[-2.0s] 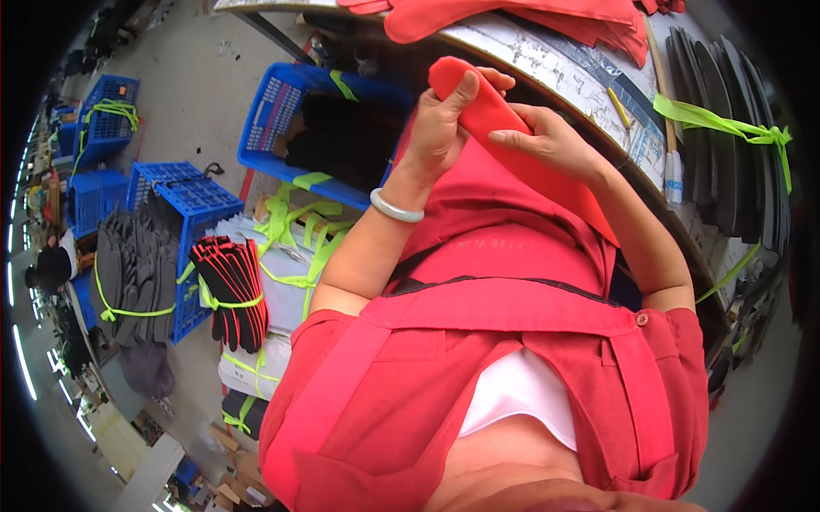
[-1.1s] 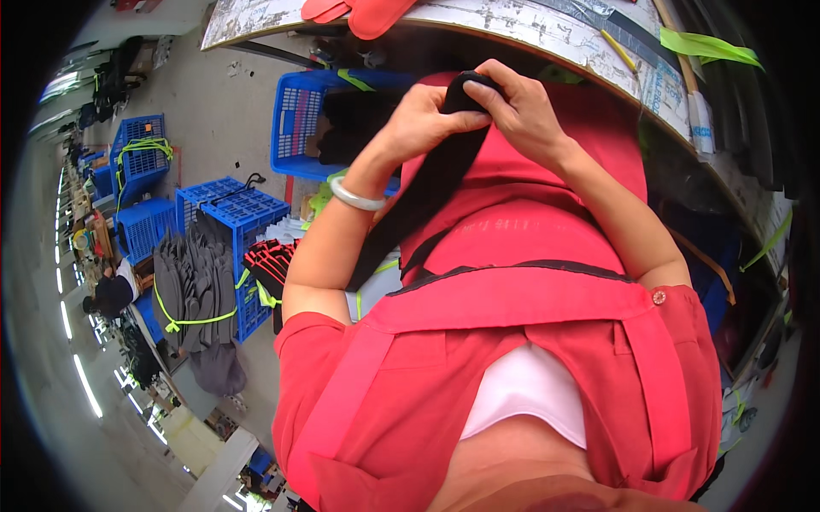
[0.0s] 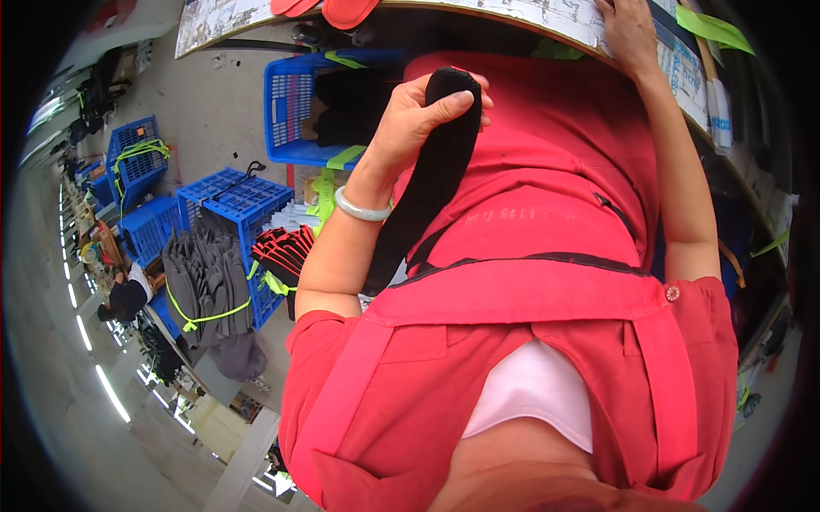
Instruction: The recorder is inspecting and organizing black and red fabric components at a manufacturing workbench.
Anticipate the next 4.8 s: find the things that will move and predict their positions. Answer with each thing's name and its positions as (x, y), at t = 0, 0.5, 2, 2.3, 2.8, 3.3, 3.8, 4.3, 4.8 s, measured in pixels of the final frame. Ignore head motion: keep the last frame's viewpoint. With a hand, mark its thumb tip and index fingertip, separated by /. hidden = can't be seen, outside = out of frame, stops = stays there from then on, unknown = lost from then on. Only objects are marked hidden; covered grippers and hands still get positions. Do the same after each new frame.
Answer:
black and red padded strap: (427, 189) (428, 189) (425, 196) (425, 197) (434, 195) (452, 128) (361, 79) (349, 96) (338, 100)
thin metal pick tool: hidden (565, 110) (555, 134) (561, 146) hidden hidden hidden hidden hidden
left hand: (471, 95)/(481, 93) (470, 101)/(479, 94) (477, 136)/(483, 124) (476, 127)/(481, 119) (492, 138)/(499, 109) (448, 152)/(452, 143) (387, 97)/(393, 92) (413, 118)/(424, 117) (367, 86)/(386, 75)
right hand: (606, 0)/(613, 1) (517, 101)/(508, 96) (500, 129)/(503, 126) (499, 120)/(491, 139) (582, 13)/(580, 1) outside (415, 133)/(433, 140) (429, 119)/(442, 133) (436, 100)/(430, 98)

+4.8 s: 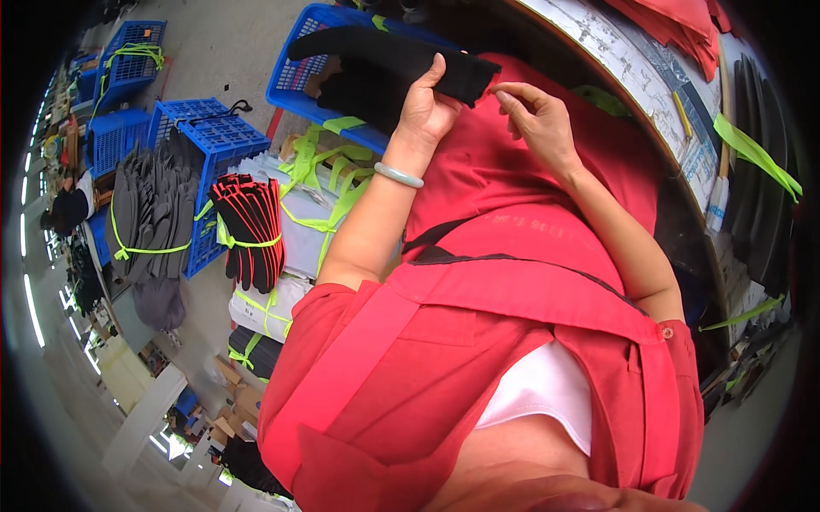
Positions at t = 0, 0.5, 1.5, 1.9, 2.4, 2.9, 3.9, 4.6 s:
black and red padded strap: (397, 55) (401, 57) (429, 94) (416, 89) (405, 64) (389, 79) hidden hidden
red and black fabric sleeve: hidden hidden hidden hidden hidden hidden outside (634, 101)
left hand: (435, 55)/(454, 55) (473, 62)/(493, 65) (315, 72)/(337, 65) (308, 69)/(332, 62) (466, 97)/(475, 97) (445, 112)/(444, 109) (434, 126)/(438, 125) (571, 97)/(556, 84)
right hand: (503, 97)/(495, 92) (508, 94)/(499, 91) (523, 121)/(517, 119) (522, 106)/(523, 112) (470, 88)/(477, 92) (464, 89)/(471, 98) (513, 87)/(510, 80) (668, 55)/(700, 43)

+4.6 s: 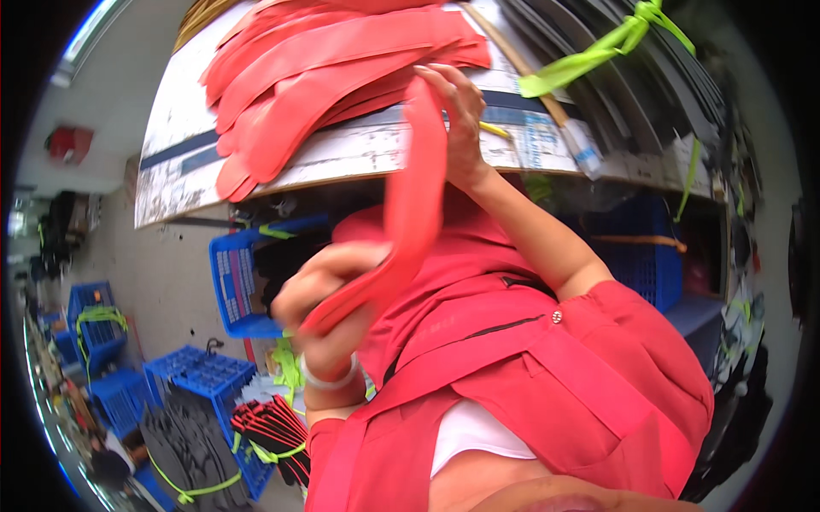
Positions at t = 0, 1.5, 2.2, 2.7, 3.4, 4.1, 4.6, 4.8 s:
red and black fabric sleeve: (416, 198) (391, 167) (395, 239) (419, 209) (446, 200) (447, 208) (403, 210) (400, 197)
gray foam insert strip: hidden (423, 196) (447, 250) (450, 260) (456, 268) (456, 270) (458, 264) (457, 253)
left hand: (356, 273)/(340, 277) (280, 187)/(293, 169) (287, 222)/(317, 189) (310, 219)/(337, 191) (358, 240)/(367, 231) (360, 247)/(376, 235) (357, 240)/(354, 233) (375, 231)/(374, 226)
right hand: (416, 119)/(420, 80) (498, 222)/(480, 193) (339, 211)/(353, 191) (343, 221)/(343, 206) (361, 256)/(365, 242) (363, 259)/(362, 249) (374, 245)/(369, 235) (374, 231)/(374, 216)

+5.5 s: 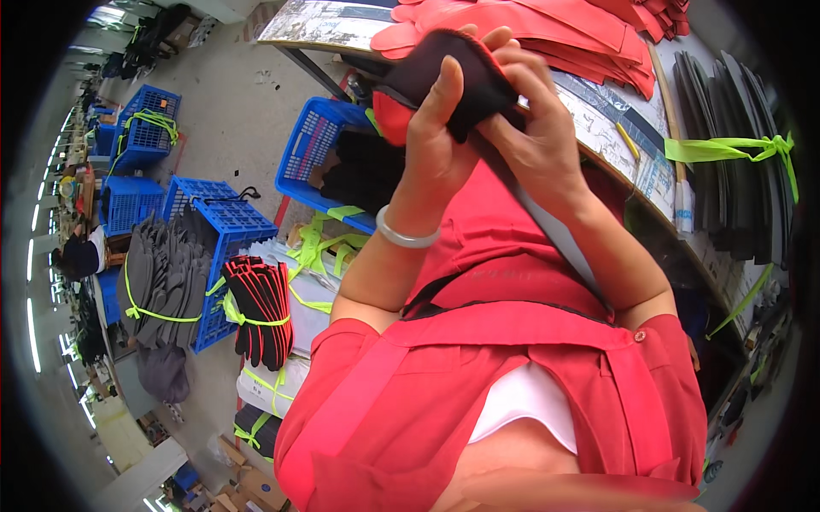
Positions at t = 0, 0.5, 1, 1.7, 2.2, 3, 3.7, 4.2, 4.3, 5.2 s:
red and black fabric sleeve: (442, 79) (430, 131) (433, 125) (429, 124) (432, 125) (445, 125) stops
gray foam insert strip: (532, 207) (536, 212) (549, 230) (536, 216) (540, 230) (532, 208) (532, 219) (527, 216) (501, 185) (494, 169)
left hand: (441, 59)/(477, 34) (479, 110)/(500, 108) (482, 119)/(493, 123) (481, 120)/(486, 120) (479, 126)/(488, 124) (483, 123)/(488, 123) (483, 123)/(490, 124) (482, 125)/(494, 126) (479, 126)/(488, 127) (483, 125)/(486, 125)
right hand: (482, 112)/(486, 74) (484, 116)/(480, 76) (499, 176)/(481, 141) (488, 167)/(482, 155) (498, 189)/(484, 167) (492, 174)/(489, 164) (499, 181)/(494, 169) (498, 183)/(484, 157) (503, 187)/(489, 165) (497, 178)/(482, 154)

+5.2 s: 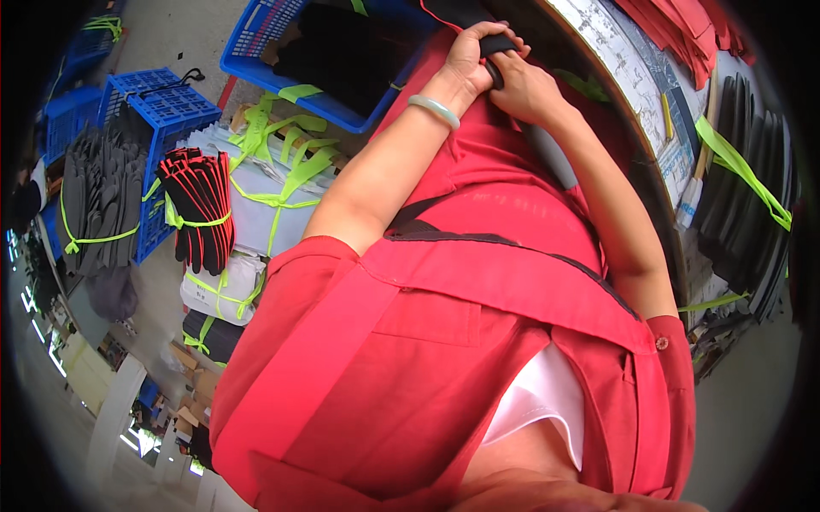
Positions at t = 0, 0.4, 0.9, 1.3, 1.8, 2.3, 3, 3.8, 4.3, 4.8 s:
red and black fabric sleeve: (455, 13) (460, 17) (462, 20) (463, 19) (465, 12) (477, 26) (478, 26) (475, 21) (469, 16) (476, 19)
right hand: (501, 90)/(487, 57) (509, 93)/(496, 64) (504, 87)/(488, 55) (496, 81)/(487, 54) (506, 92)/(492, 54) (508, 111)/(492, 69) (516, 117)/(497, 74) (505, 70)/(486, 46) (505, 69)/(488, 54) (514, 85)/(505, 76)

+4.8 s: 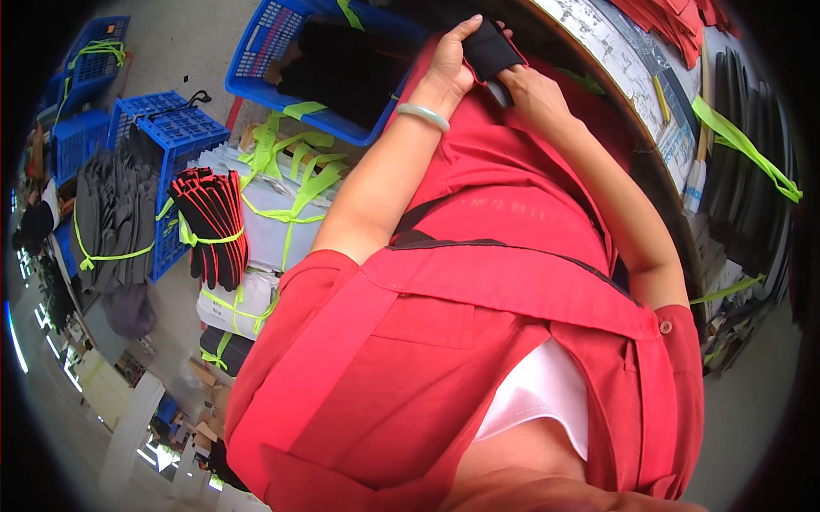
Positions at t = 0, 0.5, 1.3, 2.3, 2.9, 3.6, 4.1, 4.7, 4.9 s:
red and black fabric sleeve: (468, 23) (456, 15) (422, 8) (575, 29) (508, 38) (428, 11) (430, 19) (464, 15) (460, 15)
left hand: (487, 23)/(498, 26) (479, 24)/(491, 24) (467, 24)/(475, 21) (526, 44)/(534, 70) (502, 57)/(502, 67) (464, 36)/(469, 48) (454, 45)/(460, 54) (474, 70)/(456, 91) (480, 72)/(479, 96)
right hand: (510, 85)/(501, 77) (523, 99)/(496, 71) (494, 69)/(479, 60) outside outside/(480, 1) (533, 61)/(535, 39) (514, 111)/(514, 127) (504, 59)/(505, 72) (499, 63)/(501, 65)

